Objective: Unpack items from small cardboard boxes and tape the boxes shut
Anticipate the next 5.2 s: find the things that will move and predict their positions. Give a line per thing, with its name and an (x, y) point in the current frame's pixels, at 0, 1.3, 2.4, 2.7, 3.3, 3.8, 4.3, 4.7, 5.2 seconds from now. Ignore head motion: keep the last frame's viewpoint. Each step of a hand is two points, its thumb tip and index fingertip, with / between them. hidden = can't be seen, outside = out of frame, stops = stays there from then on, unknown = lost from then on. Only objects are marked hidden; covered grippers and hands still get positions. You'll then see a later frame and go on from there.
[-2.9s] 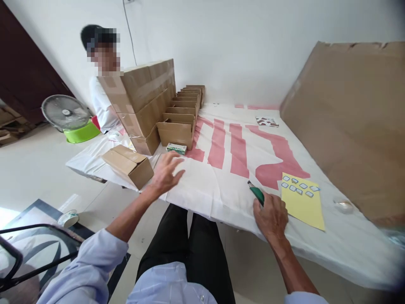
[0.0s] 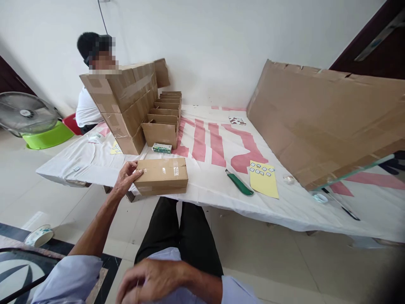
small cardboard box: (162, 176) (173, 181) (171, 182) (170, 181) (171, 182) (173, 182) (176, 182) (175, 182) (180, 183)
green utility knife: (239, 183) (239, 183) (174, 167) (173, 165) (174, 166) (215, 160) (227, 181) (235, 184) (235, 184)
left hand: (143, 170)/(136, 168) (151, 179)/(149, 175) (154, 177)/(154, 175) (154, 178)/(155, 173) (154, 178)/(155, 173) (154, 176)/(156, 171) (152, 174)/(157, 170) (152, 171)/(152, 177) (165, 177)/(164, 175)
right hand: outside/(128, 293) (204, 181)/(206, 170) (177, 165)/(178, 170) (176, 164)/(177, 170) (178, 164)/(180, 170) (215, 159)/(219, 162) (228, 184)/(227, 181) (201, 173)/(198, 169) (199, 174)/(197, 174)

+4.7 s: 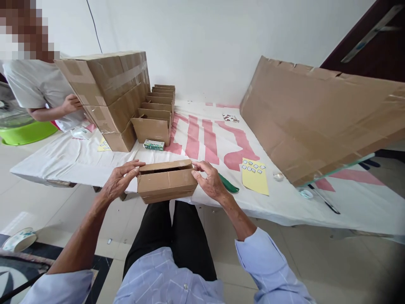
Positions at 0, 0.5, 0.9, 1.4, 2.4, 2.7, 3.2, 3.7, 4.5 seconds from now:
left hand: (141, 169)/(142, 176) (155, 176)/(155, 174) (168, 178)/(167, 174) (184, 172)/(188, 175) (169, 167)/(170, 170) (163, 172)/(164, 174) (166, 171)/(167, 169) (180, 167)/(181, 171) (180, 164)/(177, 166)
right hand: (193, 171)/(190, 167) (191, 173)/(189, 172) (188, 174)/(185, 173) (187, 172)/(182, 170) (188, 175)/(184, 173) (190, 173)/(185, 176) (188, 166)/(190, 164) (187, 168)/(186, 168) (187, 169)/(186, 169)

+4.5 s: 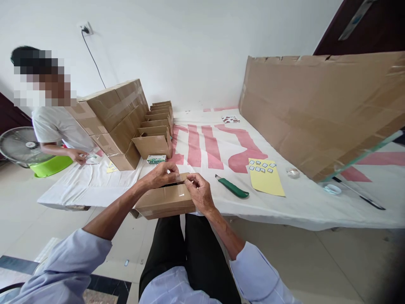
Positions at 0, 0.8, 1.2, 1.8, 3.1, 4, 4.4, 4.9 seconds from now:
left hand: (178, 176)/(176, 178) (179, 181)/(178, 184) (179, 179)/(177, 182) (173, 167)/(168, 170) (178, 196)/(180, 200) (169, 190)/(172, 185) (172, 190)/(174, 183) (175, 186)/(176, 187)
right hand: (186, 180)/(185, 180) (186, 183)/(185, 183) (186, 184)/(184, 183) (183, 184)/(181, 182) (182, 182)/(180, 180) (182, 185)/(179, 180) (181, 185)/(179, 183) (180, 184)/(178, 183)

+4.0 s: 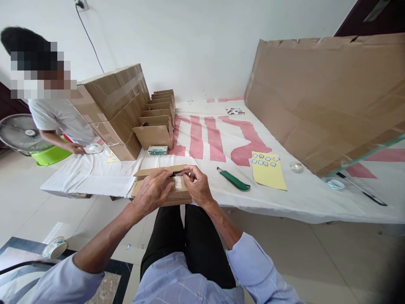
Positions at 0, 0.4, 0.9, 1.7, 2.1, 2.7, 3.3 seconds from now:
piece of clear tape: (178, 182) (178, 182) (178, 181) (177, 181) (163, 185) (165, 182) (173, 182)
left hand: (171, 181)/(175, 176) (174, 181)/(176, 174) (177, 177)/(178, 178) (177, 176)/(178, 183) (158, 181)/(156, 185) (159, 175)/(157, 180) (168, 181)/(165, 179)
right hand: (184, 176)/(182, 171) (183, 177)/(181, 174) (182, 176)/(180, 174) (183, 173)/(183, 181) (184, 172)/(184, 179) (179, 174)/(181, 174) (165, 186)/(174, 182)

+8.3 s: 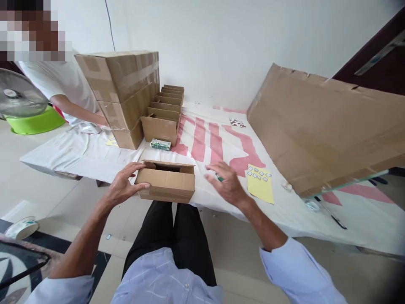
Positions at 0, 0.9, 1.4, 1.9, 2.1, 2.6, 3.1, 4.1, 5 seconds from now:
small cardboard box: (166, 182) (173, 182) (174, 182) (175, 178) (176, 177) (180, 172) (175, 174) (173, 170) (174, 177)
red snack packet: hidden (179, 178) (179, 178) (179, 178) (179, 178) (179, 178) (179, 178) (176, 164) (171, 198)
left hand: (150, 183)/(147, 168) (157, 191)/(160, 173) (162, 184)/(163, 170) (172, 181)/(166, 167) (170, 179)/(165, 166) (146, 173)/(147, 155) (143, 176)/(141, 160) (164, 184)/(159, 158) (160, 199)/(161, 189)
right hand: (207, 173)/(205, 168) (200, 181)/(196, 184) (192, 196)/(190, 194) (184, 198)/(190, 185) (186, 196)/(192, 179) (198, 193)/(203, 174) (201, 182)/(200, 178) (189, 161)/(187, 164) (186, 190)/(186, 183)

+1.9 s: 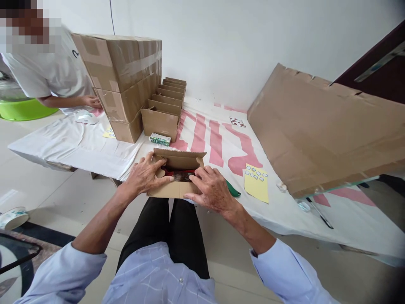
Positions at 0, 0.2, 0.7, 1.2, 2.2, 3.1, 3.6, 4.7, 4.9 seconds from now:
small cardboard box: (177, 174) (177, 173) (182, 169) (177, 170) (175, 166) (179, 174) stops
red snack packet: (180, 175) (180, 175) (180, 175) (180, 175) (177, 160) (173, 195) (159, 216) (173, 212) (175, 202)
left hand: (171, 177)/(166, 162) (169, 175)/(165, 162) (146, 168)/(147, 149) (143, 171)/(141, 154) (163, 179)/(159, 153) (161, 196)/(161, 185) (151, 203)/(150, 187) (169, 225)/(172, 204) (170, 215)/(171, 195)
right hand: (183, 195)/(189, 182) (185, 192)/(192, 176) (198, 190)/(204, 171) (201, 179)/(200, 175) (190, 158)/(187, 160) (188, 187)/(188, 180) (177, 215)/(174, 206) (186, 211)/(181, 202) (182, 209)/(180, 198)

